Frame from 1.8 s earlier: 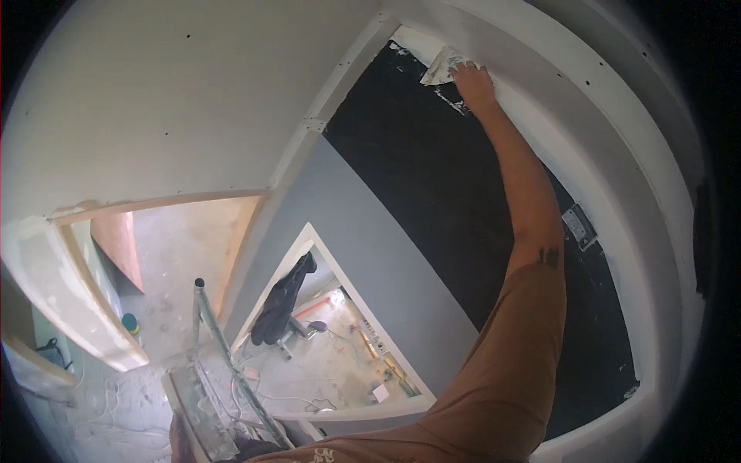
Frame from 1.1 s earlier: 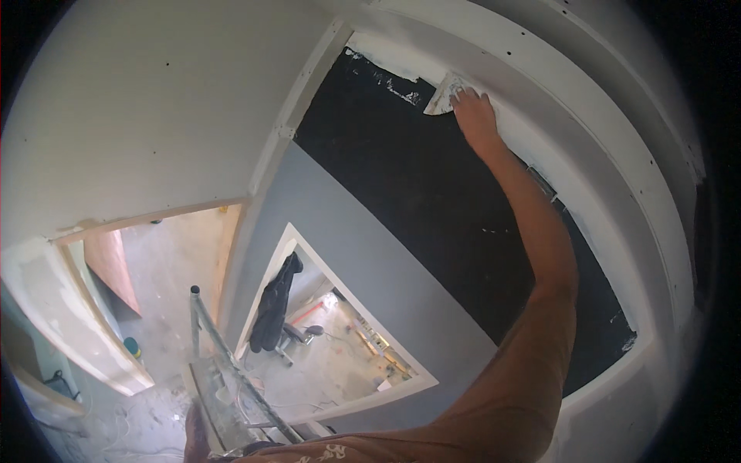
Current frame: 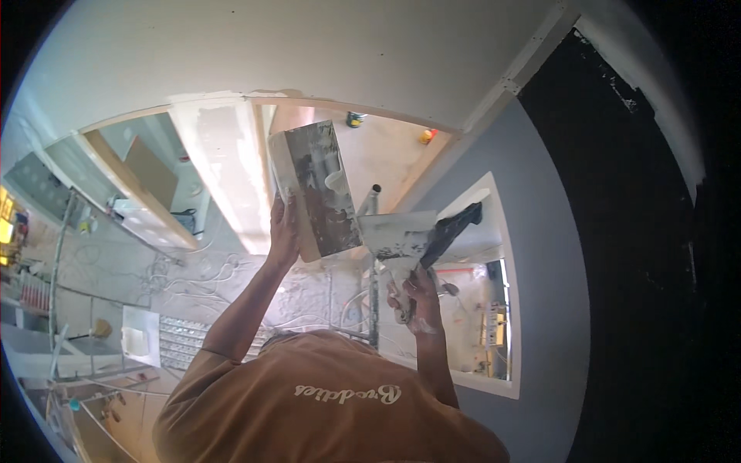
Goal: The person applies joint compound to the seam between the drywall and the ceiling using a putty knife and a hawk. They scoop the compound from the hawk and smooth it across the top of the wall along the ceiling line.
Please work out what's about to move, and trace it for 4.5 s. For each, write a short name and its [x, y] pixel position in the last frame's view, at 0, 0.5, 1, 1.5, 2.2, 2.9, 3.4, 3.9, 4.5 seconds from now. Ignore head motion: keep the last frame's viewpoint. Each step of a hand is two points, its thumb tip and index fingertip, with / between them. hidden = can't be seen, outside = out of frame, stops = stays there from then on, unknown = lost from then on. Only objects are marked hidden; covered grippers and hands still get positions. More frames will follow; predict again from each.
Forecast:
small metal putty knife: [399, 245] [370, 225] [356, 239] [370, 238] [397, 266] [391, 270] [405, 298] [405, 326] [397, 365]
wide rectangular plastering blade (hawk): [315, 191] [315, 206] [322, 215] [297, 216] [282, 251] [278, 256] [298, 245] [310, 259] hidden
left hand: [286, 196]/[293, 185] [297, 223]/[292, 200] [306, 212]/[319, 209] [283, 211]/[297, 218] [262, 251]/[279, 247] [268, 253]/[282, 250] [295, 243]/[306, 246] [304, 273]/[310, 261] unknown
right hand: [406, 280]/[406, 261] [385, 260]/[376, 241] [374, 264]/[375, 240] [376, 269]/[378, 252] [391, 282]/[392, 271] [383, 289]/[384, 282] [390, 314]/[390, 308] [387, 335]/[386, 331] [384, 369]/[382, 366]

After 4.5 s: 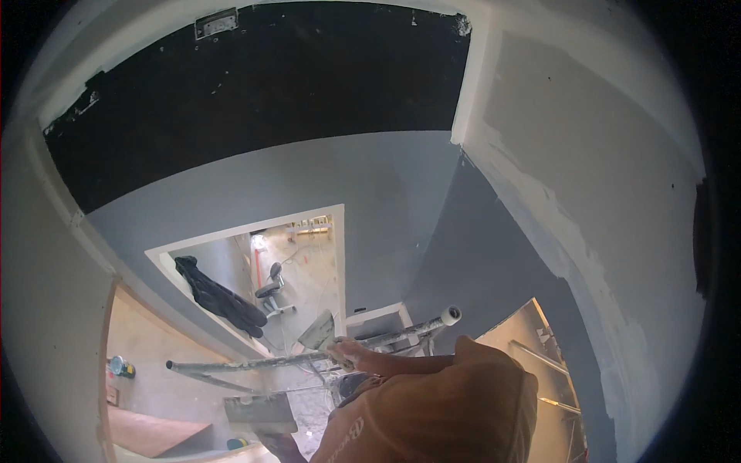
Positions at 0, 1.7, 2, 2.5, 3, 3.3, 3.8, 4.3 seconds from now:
small metal putty knife: [321, 335] [456, 59] [446, 124] [470, 32] [467, 52] [456, 95] [448, 136] [418, 182]
right hand: [327, 346]/[326, 348] [468, 83]/[465, 63] [452, 151]/[450, 130] [481, 48]/[476, 31] [477, 79]/[474, 57] [463, 125]/[463, 101] [451, 162]/[454, 139] [429, 212]/[427, 195]

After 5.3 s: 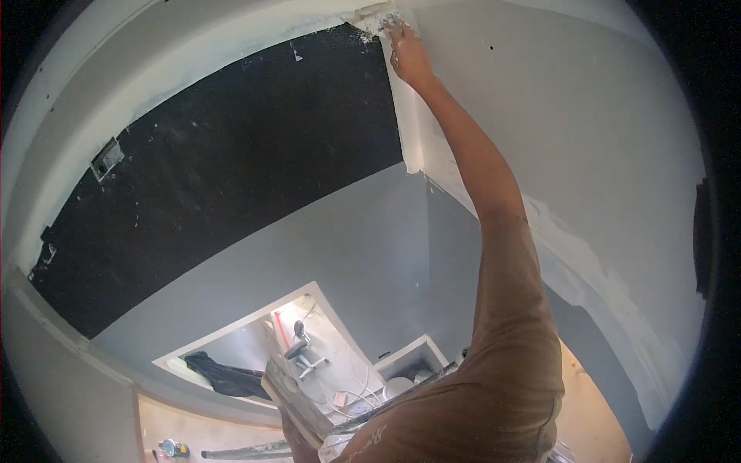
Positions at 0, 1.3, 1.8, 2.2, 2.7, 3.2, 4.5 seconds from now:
small metal putty knife: [380, 21] [402, 134] [407, 181] [412, 208] [334, 410] [358, 357] [285, 424]
wide rectangular plastering blade (hawk): [298, 400] [292, 412] [294, 419] [296, 422] [311, 410] [280, 409] [272, 447]
left hand: [275, 405]/[291, 394] [275, 419]/[291, 410] [275, 427]/[291, 418] [280, 426]/[295, 417] [302, 415]/[316, 400] [288, 432]/[281, 421] [256, 459]/[263, 447]
right hand: [397, 50]/[387, 23] [415, 167]/[408, 138] [419, 210]/[413, 183] [429, 239]/[423, 216] [370, 411]/[351, 409] [381, 382]/[373, 372] [320, 416]/[293, 422]

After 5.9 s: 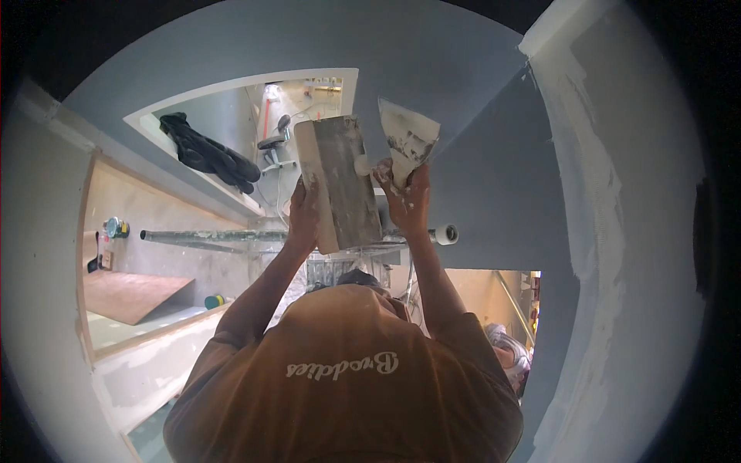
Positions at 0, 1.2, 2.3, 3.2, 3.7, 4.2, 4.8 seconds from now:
small metal putty knife: [408, 141] [431, 187] [466, 267] [462, 284] [465, 324] [526, 302] [547, 294]
wide rectangular plastering blade (hawk): [338, 184] [276, 218] [525, 77] [561, 107] [569, 113] [537, 164] [480, 265]
left hand: [315, 180]/[320, 172] [249, 226]/[252, 216] [516, 95]/[513, 77] [549, 129]/[555, 101] [559, 135]/[562, 107] [534, 173]/[537, 154] [467, 271]/[474, 255]
right hand: [381, 173]/[398, 158] [420, 201]/[434, 192] [453, 287]/[455, 278] [448, 303]/[447, 293] [450, 340]/[452, 331] [512, 327]/[518, 310] [523, 317]/[537, 305]

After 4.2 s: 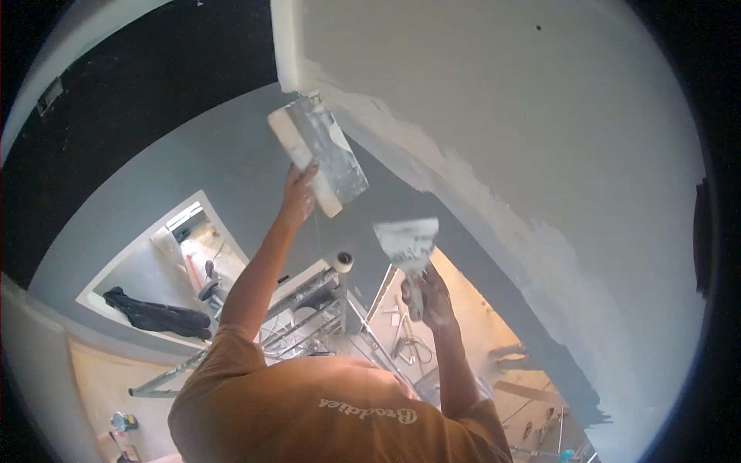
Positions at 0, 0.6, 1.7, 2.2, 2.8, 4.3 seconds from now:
small metal putty knife: [409, 249] [398, 224] [369, 280] [371, 284] [390, 302] [403, 323]
wide rectangular plastering blade (hawk): [318, 155] [334, 254] [344, 110] [298, 87] [330, 100] [349, 109]
left hand: [318, 163]/[317, 149] [323, 265]/[327, 251] [350, 138]/[333, 115] [300, 102]/[292, 89] [335, 121]/[323, 100] [357, 137]/[342, 112]
right hand: [415, 277]/[412, 261] [398, 259]/[397, 240] [369, 295]/[372, 278] [371, 303]/[374, 287] [391, 324]/[393, 310] [406, 347]/[410, 334]

